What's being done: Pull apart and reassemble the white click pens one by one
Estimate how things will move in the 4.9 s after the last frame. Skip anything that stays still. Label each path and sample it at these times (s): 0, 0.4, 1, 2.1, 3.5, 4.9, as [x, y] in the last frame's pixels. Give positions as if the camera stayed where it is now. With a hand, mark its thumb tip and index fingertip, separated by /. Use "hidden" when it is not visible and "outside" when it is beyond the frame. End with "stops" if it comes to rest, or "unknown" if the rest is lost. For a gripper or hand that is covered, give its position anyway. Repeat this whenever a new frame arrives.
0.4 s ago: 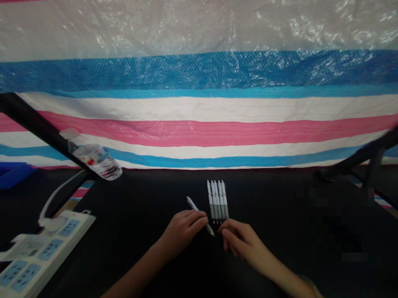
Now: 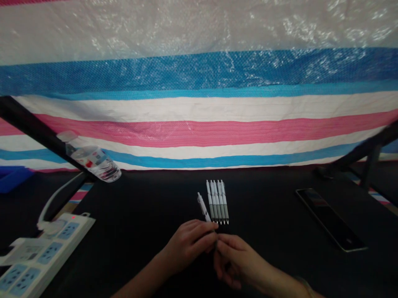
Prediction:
white click pen with grey grip: [206, 215] [208, 223] [206, 224] stops
left hand: [211, 242]/[219, 238] [208, 219]/[210, 211] [209, 217]/[209, 213] [208, 216]/[209, 211] [207, 222]/[206, 220] [206, 219]/[206, 217]
right hand: [214, 238]/[209, 253] [212, 244]/[210, 263] [215, 239]/[208, 253] [213, 247]/[210, 252] [211, 262]/[217, 260] [213, 243]/[212, 255]

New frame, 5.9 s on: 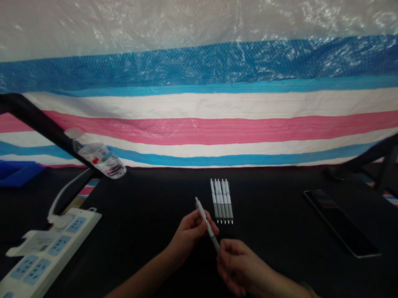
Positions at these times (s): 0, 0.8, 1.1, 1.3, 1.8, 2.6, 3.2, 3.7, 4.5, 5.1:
white click pen with grey grip: [208, 226] [207, 225] [207, 225] [205, 223] [204, 221] [207, 201] [208, 201] stops
white click pen with grey grip: [215, 200] [215, 200] [215, 200] [215, 200] [215, 200] [215, 200] [215, 205] [219, 205] [219, 231] [212, 237]
left hand: [211, 222]/[210, 220] [209, 217]/[202, 194] [208, 216]/[201, 195] [207, 214]/[199, 192] [206, 209]/[198, 191] [210, 193]/[206, 178] [206, 212]/[211, 201] [209, 211]/[214, 201] [209, 231]/[206, 235] [192, 234]/[195, 240]
right hand: [216, 248]/[219, 257] [215, 247]/[213, 250] [215, 248]/[212, 251] [215, 249]/[212, 251] [214, 251]/[211, 253] [215, 231]/[209, 227] [219, 239]/[211, 238] [227, 232]/[217, 230] [245, 224]/[240, 231] [235, 222]/[220, 212]

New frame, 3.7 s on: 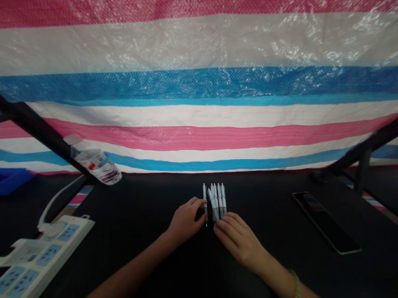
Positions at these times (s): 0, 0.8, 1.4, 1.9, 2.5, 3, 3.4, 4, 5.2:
white click pen with grey grip: [213, 208] [213, 232] [206, 238] [206, 240] [204, 233] [210, 239] [211, 239] [211, 236] [203, 229]
left hand: [204, 216]/[209, 205] [204, 234]/[201, 239] [188, 237]/[190, 244] [185, 238]/[188, 244] [187, 232]/[189, 238] [197, 233]/[195, 247] [196, 233]/[195, 246] [198, 235]/[196, 240] [187, 228]/[184, 234]
right hand: [221, 234]/[211, 233] [237, 225]/[233, 233] [229, 224]/[215, 215] [221, 220]/[210, 212] [229, 209]/[219, 205] [226, 236]/[222, 251] [231, 235]/[230, 257] [234, 236]/[233, 250] [249, 232]/[250, 236]

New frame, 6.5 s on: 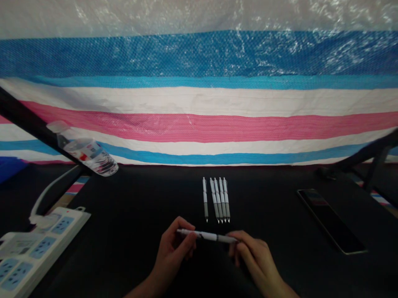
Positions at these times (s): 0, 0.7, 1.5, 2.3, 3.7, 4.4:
white click pen with grey grip: [208, 236] [208, 236] [200, 235] [198, 234] [201, 200] [202, 199]
white click pen with grey grip: [214, 199] [214, 199] [214, 199] [214, 199] [214, 199] [234, 219]
left hand: [196, 230]/[192, 234] [199, 230]/[194, 231] [203, 223]/[197, 204] [199, 219]/[192, 201] [206, 219]/[212, 202] [205, 226]/[212, 213]
right hand: [233, 241]/[228, 246] [230, 234]/[236, 267] [220, 246]/[211, 252] [220, 246]/[212, 253] [215, 226]/[208, 222] [249, 231]/[242, 230]

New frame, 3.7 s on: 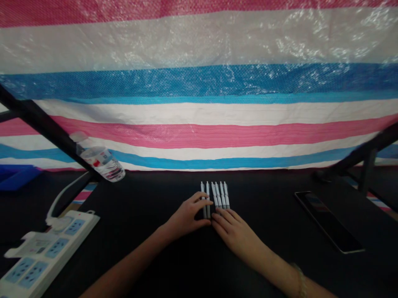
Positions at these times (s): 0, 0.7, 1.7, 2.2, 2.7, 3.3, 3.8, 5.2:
white click pen with grey grip: [216, 202] [233, 217] [212, 241] [214, 236] [211, 235] stops
left hand: [208, 221]/[213, 204] [207, 228]/[214, 214] [198, 235]/[197, 240] [199, 234]/[195, 235] [192, 235]/[190, 237] [190, 235]/[189, 236] [189, 234]/[188, 236] [196, 237]/[194, 241]
right hand: [217, 227]/[210, 223] [248, 228]/[241, 226] [228, 238]/[223, 250] [230, 240]/[224, 234] [233, 234]/[231, 248] [235, 233]/[234, 246] [234, 234]/[232, 239] [235, 243]/[229, 243]

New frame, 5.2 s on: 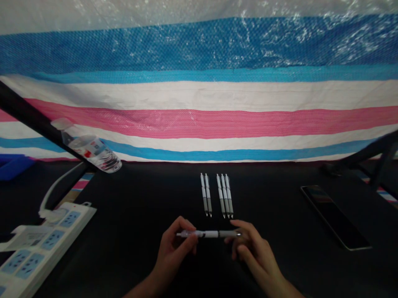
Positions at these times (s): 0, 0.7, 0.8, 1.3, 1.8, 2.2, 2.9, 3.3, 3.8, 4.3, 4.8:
white click pen with grey grip: [209, 234] [208, 234] [209, 234] [208, 232] [199, 233] [199, 231] [199, 233] [197, 218] [201, 197] stops
white click pen with grey grip: [221, 195] [221, 195] [221, 195] [221, 195] [221, 195] [221, 195] [221, 195] [221, 195] [221, 195] [221, 195] [230, 216]
left hand: [196, 233]/[193, 236] [196, 230]/[193, 234] [197, 231]/[195, 234] [201, 228]/[198, 228] [197, 221]/[190, 201] [196, 217]/[188, 200] [196, 217]/[188, 203] [197, 204]/[189, 189] [200, 189]/[198, 176] [198, 225]/[201, 213] [198, 230]/[201, 220]
right hand: [237, 240]/[230, 238] [232, 238]/[228, 237] [233, 237]/[229, 240] [230, 237]/[229, 246] [225, 244]/[219, 245] [225, 246]/[220, 246] [225, 246]/[219, 246] [226, 245]/[218, 243] [226, 244]/[219, 243] [226, 225]/[214, 218] [242, 235]/[237, 236]

